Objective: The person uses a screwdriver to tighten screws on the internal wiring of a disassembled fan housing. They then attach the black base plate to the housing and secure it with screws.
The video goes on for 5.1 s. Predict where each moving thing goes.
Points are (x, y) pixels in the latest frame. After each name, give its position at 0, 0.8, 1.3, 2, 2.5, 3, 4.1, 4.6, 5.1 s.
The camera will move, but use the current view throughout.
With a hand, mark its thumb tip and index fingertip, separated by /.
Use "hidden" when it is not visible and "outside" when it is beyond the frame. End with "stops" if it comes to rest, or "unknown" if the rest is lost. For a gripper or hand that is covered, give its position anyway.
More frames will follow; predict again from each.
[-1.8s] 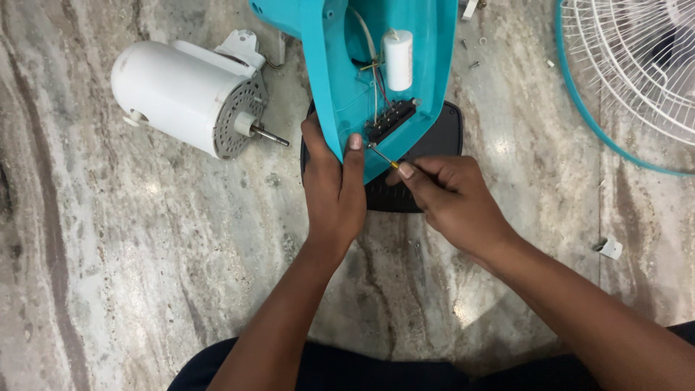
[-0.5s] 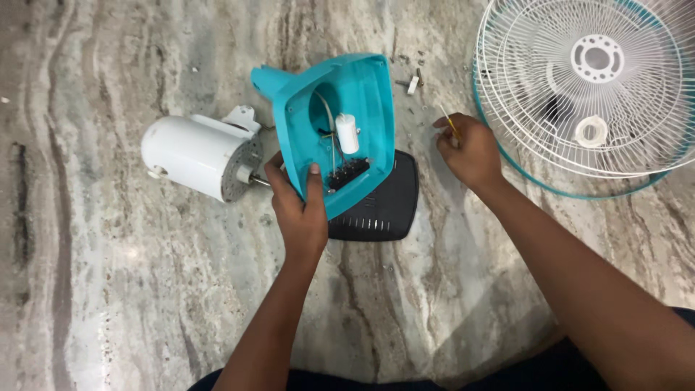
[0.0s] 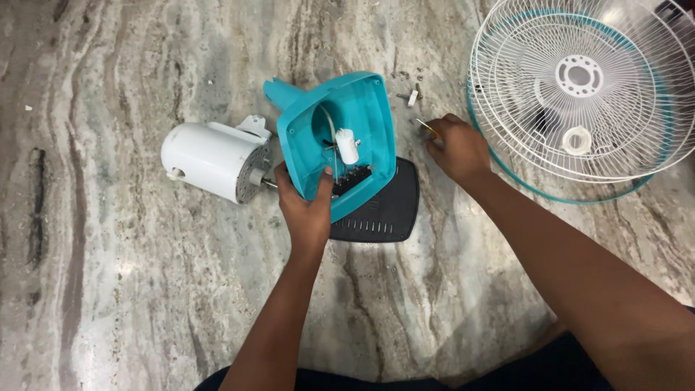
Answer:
teal plastic fan base housing: (337, 141) (334, 128) (332, 119) (331, 117) (329, 118) (332, 119) (338, 121) (340, 123) (339, 132)
yellow-handled screwdriver: (432, 131) (465, 140) (449, 150) (427, 149) (426, 150) (449, 143) (441, 150) (433, 158) (420, 162)
small metal screw: hidden hidden hidden (399, 136) (397, 138) (408, 135) (400, 143) (398, 147) (392, 153)
left hand: (327, 170)/(301, 158) (356, 185)/(340, 170) (370, 186)/(349, 162) (373, 187)/(353, 163) (367, 181)/(349, 165) (368, 181)/(350, 165) (370, 181)/(353, 168) (371, 184)/(356, 170) (368, 186)/(352, 174)
right hand: (428, 146)/(425, 131) (438, 146)/(439, 143) (428, 154)/(421, 142) (398, 160)/(406, 131) (399, 159)/(404, 133) (425, 142)/(421, 129) (408, 153)/(410, 143) (410, 152)/(403, 142) (398, 157)/(401, 148)

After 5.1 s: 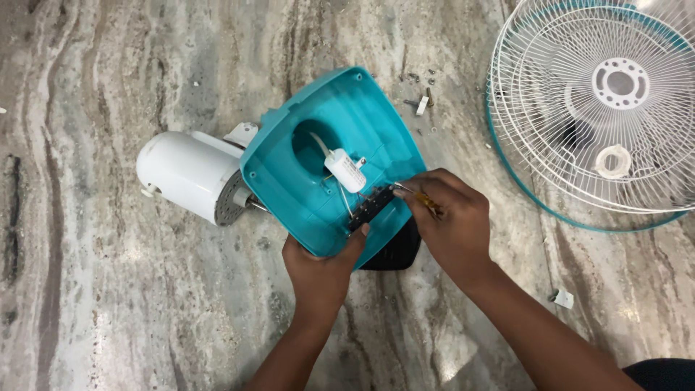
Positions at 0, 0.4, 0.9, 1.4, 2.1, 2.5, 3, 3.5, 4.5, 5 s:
teal plastic fan base housing: (332, 163) (329, 160) (317, 147) (310, 140) (314, 143) stops
yellow-handled screwdriver: (426, 201) (428, 196) (444, 178) (443, 180) (435, 187) (433, 188) (432, 188) (433, 190) (417, 185) (417, 186)
small metal screw: (393, 188) (392, 187) (387, 171) (379, 167) (380, 171) (380, 172) stops
left hand: (364, 227)/(346, 212) (362, 226)/(349, 215) (354, 214)/(336, 202) (348, 208)/(331, 200) (349, 209)/(332, 198) (351, 210)/(334, 202) (350, 210)/(331, 201) (351, 212)/(334, 201) (348, 212)/(330, 200) (347, 211)/(327, 197)
right hand: (400, 193)/(404, 183) (398, 197)/(402, 181) (437, 192)/(448, 171) (436, 187)/(435, 167) (428, 193)/(426, 175) (428, 196)/(425, 177) (428, 198)/(424, 177) (424, 193)/(424, 185) (419, 191)/(424, 184) (424, 197)/(426, 185)

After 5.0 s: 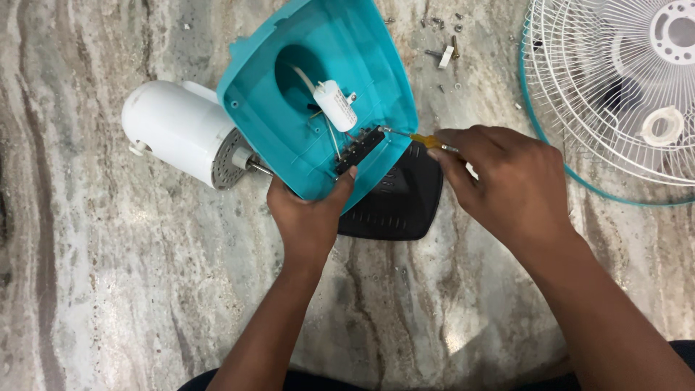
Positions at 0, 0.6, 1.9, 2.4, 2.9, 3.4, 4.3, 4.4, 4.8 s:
right hand: (438, 154)/(441, 141) (435, 159)/(444, 146) (438, 167)/(445, 145) (429, 154)/(440, 151) (430, 156)/(440, 147) (434, 157)/(447, 148) (429, 158)/(441, 161) (428, 157)/(445, 162) (432, 158)/(443, 152)

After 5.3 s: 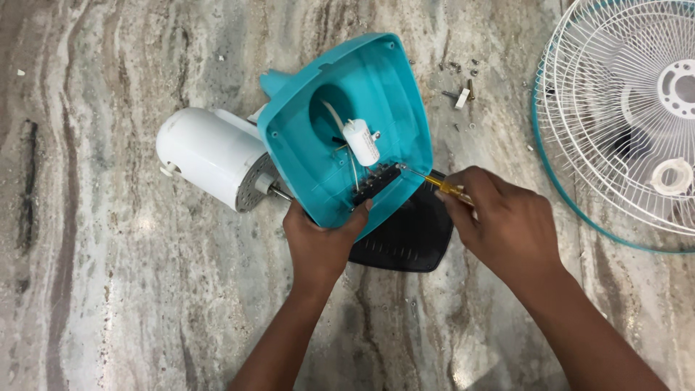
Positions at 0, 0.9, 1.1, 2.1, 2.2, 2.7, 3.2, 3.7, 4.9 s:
teal plastic fan base housing: (345, 133) (351, 136) (348, 135) (359, 140) stops
yellow-handled screwdriver: (443, 186) (437, 185) (432, 186) (438, 194) (438, 195) (429, 189) (425, 200) (415, 186) (419, 188)
left hand: (368, 205)/(348, 188) (369, 208)/(350, 190) (371, 208)/(355, 192) (374, 211)/(353, 191) (374, 212)/(351, 191) (376, 215)/(349, 182) (379, 218)/(350, 184) (373, 213)/(347, 186) (359, 218)/(347, 186)
right hand: (445, 197)/(457, 185) (446, 199)/(443, 185) (440, 197)/(437, 189) (440, 186)/(443, 202) (432, 205)/(439, 202) (433, 201)/(430, 187) (428, 192)/(413, 213) (428, 205)/(422, 186) (426, 203)/(418, 184)

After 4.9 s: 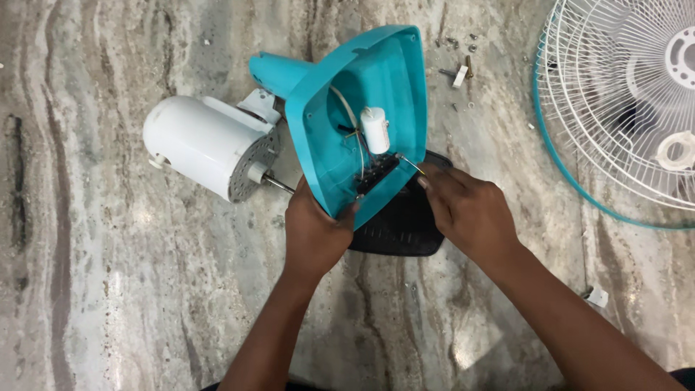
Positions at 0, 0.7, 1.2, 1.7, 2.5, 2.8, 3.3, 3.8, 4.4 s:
yellow-handled screwdriver: (418, 171) (424, 182) (417, 170) (428, 187) (419, 174) (424, 179) (427, 183) (419, 177) (434, 180)
left hand: (355, 203)/(342, 170) (346, 207)/(341, 175) (342, 206)/(339, 165) (345, 209)/(345, 176) (339, 208)/(337, 164) stops
right hand: (425, 186)/(417, 166) (429, 172)/(408, 185) (427, 183)/(425, 171) (432, 181)/(419, 195) (429, 184)/(426, 180) (432, 173)/(419, 189) (428, 187)/(434, 180) (428, 178)/(421, 185) (431, 186)/(430, 175)

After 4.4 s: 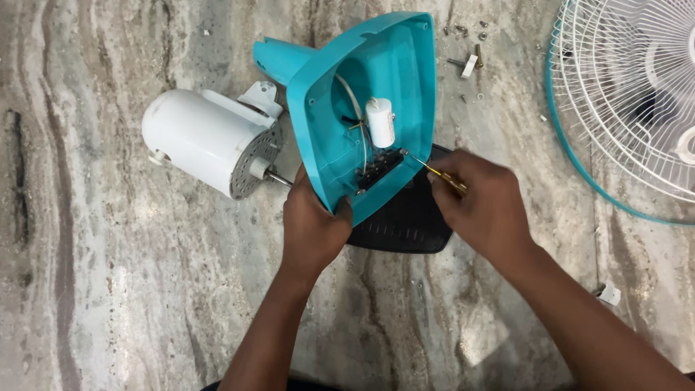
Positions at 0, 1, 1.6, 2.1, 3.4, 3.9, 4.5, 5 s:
teal plastic fan base housing: (359, 112) (354, 109) (344, 113) (325, 113) (330, 110) stops
yellow-handled screwdriver: (440, 174) (420, 161) (417, 153) (399, 134) (412, 144) (400, 133) stops
small metal screw: (403, 151) (401, 145) (394, 135) (381, 128) (388, 122) stops
left hand: (343, 199)/(342, 160) (344, 196)/(341, 163) (318, 147)/(299, 109) (275, 149)/(295, 130) (281, 142)/(298, 121) (278, 140)/(295, 119) stops
right hand: (437, 180)/(436, 168) (430, 166)/(426, 170) (422, 164)/(418, 148) (432, 160)/(414, 131) (413, 136)/(393, 150) (424, 156)/(420, 138) (407, 136)/(417, 143) (409, 130)/(409, 151)

